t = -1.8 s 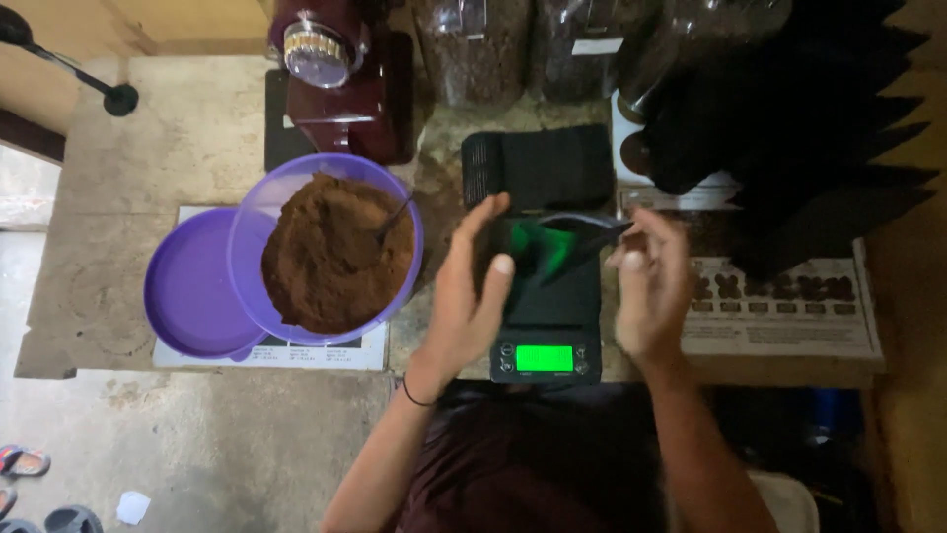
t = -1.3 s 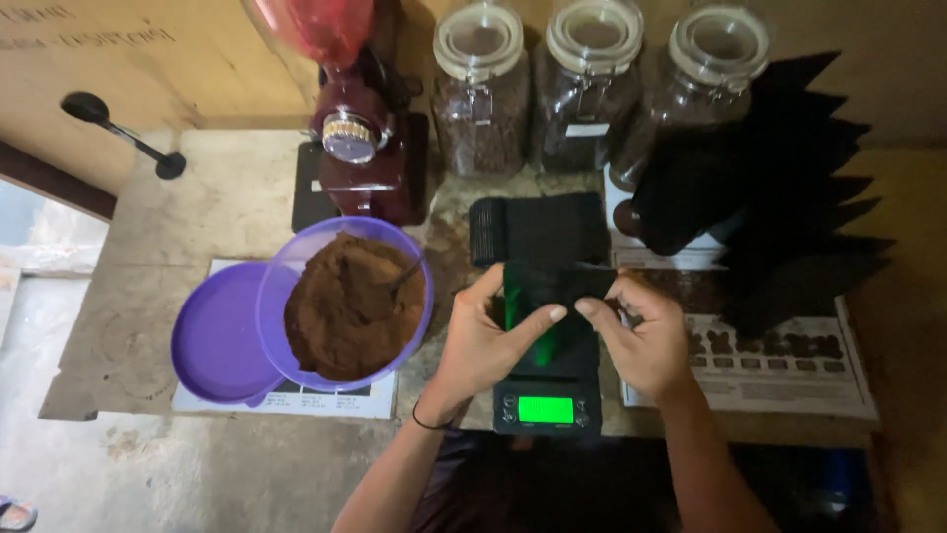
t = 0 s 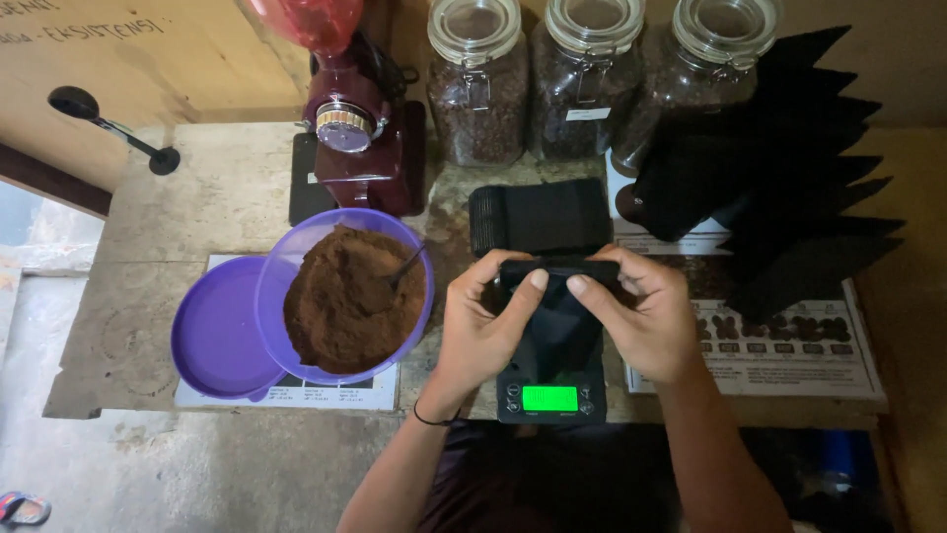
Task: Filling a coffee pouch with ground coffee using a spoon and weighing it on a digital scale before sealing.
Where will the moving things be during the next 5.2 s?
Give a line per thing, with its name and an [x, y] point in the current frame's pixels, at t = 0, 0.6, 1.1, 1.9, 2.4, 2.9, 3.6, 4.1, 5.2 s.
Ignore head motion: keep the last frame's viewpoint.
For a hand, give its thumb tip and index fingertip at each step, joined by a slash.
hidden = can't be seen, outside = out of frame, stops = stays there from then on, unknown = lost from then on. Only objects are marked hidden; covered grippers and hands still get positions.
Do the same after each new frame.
black coffee pouch: [556, 311] [561, 314] [578, 309] [647, 320] [702, 257] [697, 226] [711, 232] stops
left hand: [539, 275]/[542, 274] [532, 294]/[527, 309] [567, 304]/[570, 304] [644, 335]/[642, 316] [702, 273]/[683, 265] [687, 246]/[663, 215] [635, 238]/[626, 235] [503, 232]/[509, 223] [501, 226]/[483, 205]
right hand: [571, 276]/[572, 289] [593, 282]/[586, 296] [616, 284]/[618, 277] [676, 331]/[679, 314] [713, 297]/[764, 267] [671, 289]/[698, 261] [677, 283]/[675, 285] [603, 231]/[589, 222] [577, 220]/[593, 213]

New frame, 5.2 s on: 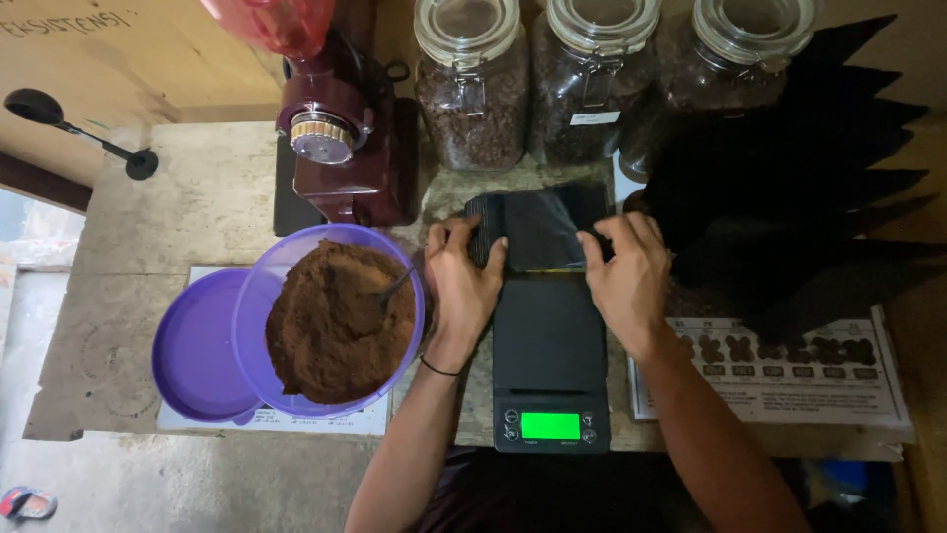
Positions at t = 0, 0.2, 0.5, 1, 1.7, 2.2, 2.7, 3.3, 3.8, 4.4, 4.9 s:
black coffee pouch: [539, 227] [544, 224] [554, 217] [557, 216] [527, 226] [517, 219] [521, 221] [514, 216] [514, 222] [505, 228] [547, 223]
left hand: [499, 242]/[480, 219] [501, 240]/[475, 212] [490, 227]/[492, 230] [491, 232]/[497, 243] [542, 269]/[536, 253] [529, 259]/[529, 259] [535, 265]/[529, 274] [552, 265]/[536, 274] [541, 265]/[556, 272] [534, 268]/[523, 293] [509, 244]/[508, 251]
right hand: [582, 235]/[599, 228] [594, 230]/[603, 223] [604, 227]/[606, 232] [565, 227]/[637, 179] [548, 260]/[543, 245] [547, 270]/[538, 245] [547, 281]/[540, 244] [557, 267]/[543, 254] [556, 268]/[550, 258] [555, 260]/[540, 267] [593, 260]/[573, 246]

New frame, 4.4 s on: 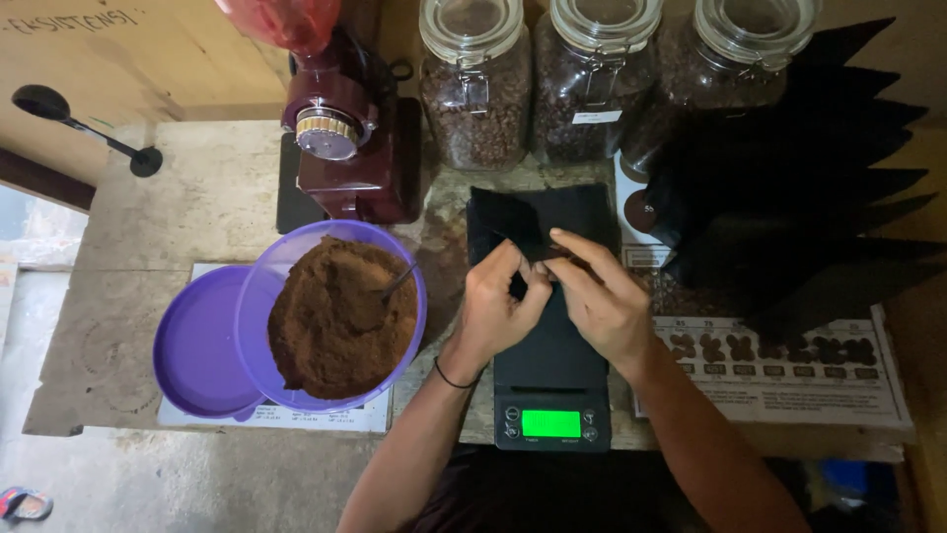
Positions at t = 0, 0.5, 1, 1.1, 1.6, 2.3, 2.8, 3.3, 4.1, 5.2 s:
black coffee pouch: [507, 225] [548, 221] [544, 235] [543, 232] [541, 233] [544, 243] [545, 241] [543, 238] [543, 246] [561, 306]
left hand: [536, 265]/[525, 289] [511, 240]/[510, 247] [471, 221]/[477, 202] [468, 218]/[472, 193] [486, 229]/[468, 191] [488, 226]/[486, 223] [459, 227]/[474, 235] [459, 226]/[472, 236] [458, 229]/[473, 245] [577, 339]/[616, 255]
right hand: [557, 256]/[542, 263] [595, 258]/[574, 244] [596, 264]/[589, 248] [590, 264]/[593, 247] [581, 255]/[581, 240] [583, 258]/[583, 253] [595, 265]/[600, 267] [620, 259]/[622, 258] [602, 286]/[618, 305] [569, 341]/[575, 333]

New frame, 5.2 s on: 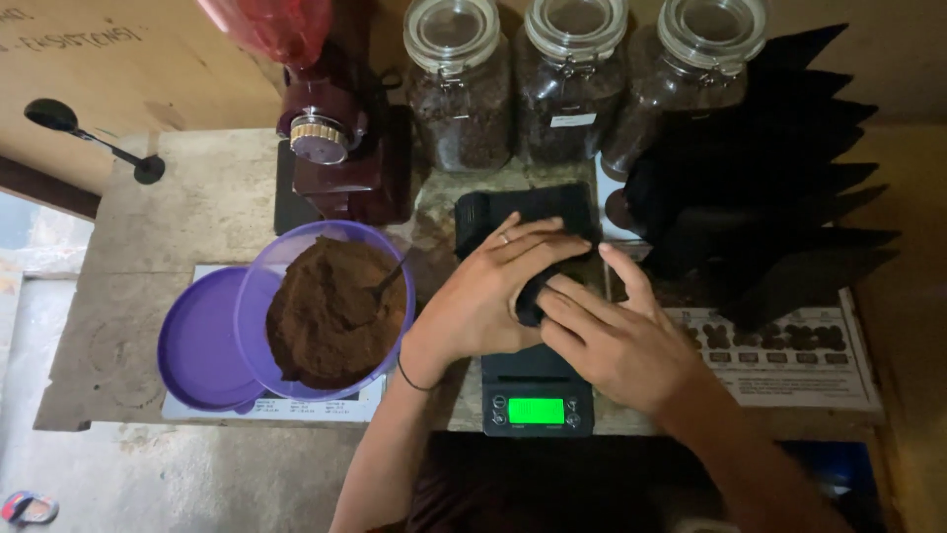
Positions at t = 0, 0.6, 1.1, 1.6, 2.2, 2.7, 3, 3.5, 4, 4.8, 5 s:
black coffee pouch: [537, 292] [539, 287] [529, 296] [519, 293] [512, 330] [273, 404] [215, 380] [227, 353] [257, 349] [258, 339] [266, 337]
metal spoon: [388, 278] [388, 278] [388, 278] [388, 278] [388, 278] [388, 278] [371, 289] [321, 258] [372, 297] [364, 254] [332, 283]
left hand: [554, 323]/[586, 243] [553, 291]/[559, 264] [557, 294]/[546, 246] [536, 278]/[546, 263] [546, 362]/[518, 275] [323, 438]/[280, 340] [258, 385]/[212, 344] [273, 366]/[224, 314] [300, 365]/[244, 311] [297, 359]/[237, 322] [308, 361]/[248, 314]
right hand: [544, 324]/[550, 317] [520, 329]/[537, 312] [532, 340]/[543, 332] [485, 354]/[507, 313] [497, 368]/[509, 290] [398, 294]/[396, 256] [342, 292]/[340, 290] [305, 250]/[293, 257] [344, 283]/[342, 288] [350, 204]/[357, 220] [298, 262]/[302, 269]

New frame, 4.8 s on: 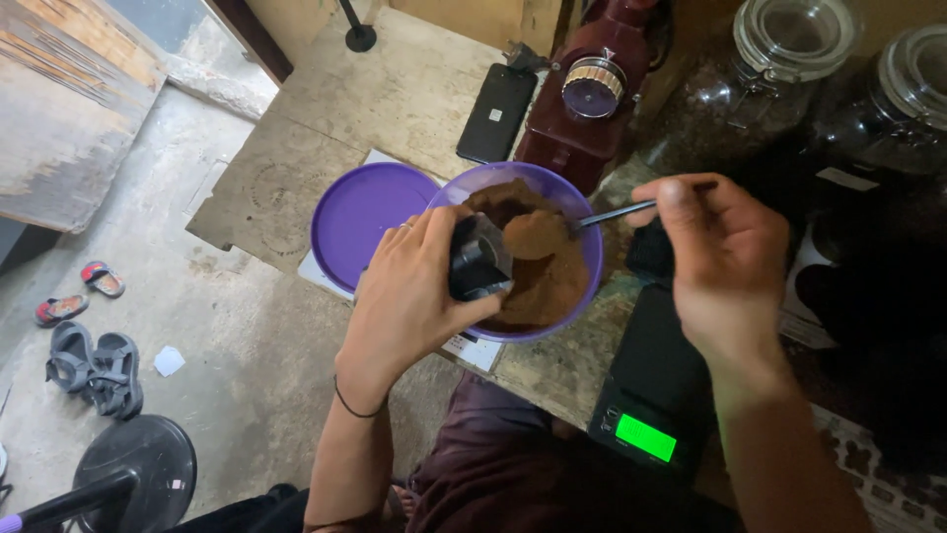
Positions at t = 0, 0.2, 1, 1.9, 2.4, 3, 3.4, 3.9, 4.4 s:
black coffee pouch: [476, 259] [488, 261] [459, 274] [467, 271] [457, 270] [462, 274] [466, 271] [478, 269] [454, 259]
metal spoon: [589, 221] [552, 236] [564, 231] [578, 233] [560, 225] [547, 260] [571, 231] [531, 256] [577, 233]
left hand: [502, 294]/[466, 234] [514, 301]/[482, 232] [497, 305]/[457, 246] [501, 305]/[465, 240] [493, 300]/[456, 241] [495, 304]/[460, 242] [494, 304]/[462, 243] [511, 303]/[475, 238] [500, 283]/[447, 223]
right hand: [669, 179]/[645, 195] [596, 215]/[576, 218] [578, 226]/[569, 229] [671, 208]/[647, 212] [629, 213]/[610, 214] [563, 244]/[550, 248] [623, 206]/[603, 219] [557, 243]/[536, 251] [604, 215]/[597, 225]

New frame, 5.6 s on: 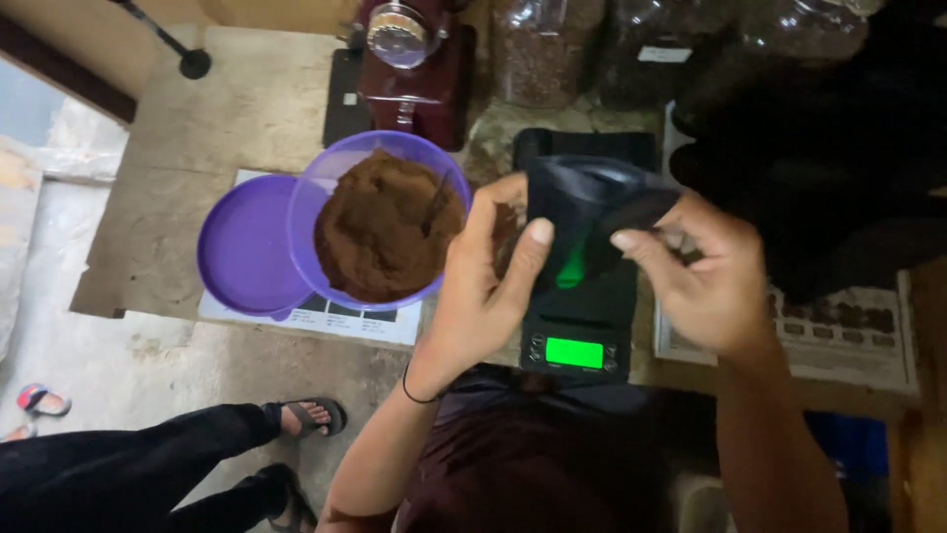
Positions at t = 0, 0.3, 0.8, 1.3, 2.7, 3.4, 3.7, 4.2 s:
black coffee pouch: [592, 215] [612, 232] [609, 245] [608, 248] [606, 248] [594, 259] [515, 286] [335, 322]
left hand: [541, 230]/[536, 188] [565, 238]/[572, 236] [565, 247]/[570, 248] [551, 253]/[561, 228] [515, 238]/[515, 204] [654, 291]/[582, 189] [583, 314]/[518, 239] [379, 339]/[342, 291]
right hand: [620, 235]/[629, 232] [647, 235]/[645, 231] [647, 248]/[641, 243] [640, 254]/[639, 241] [693, 246]/[671, 265] [645, 271]/[629, 271] [544, 300]/[549, 327] [409, 198]/[411, 182]

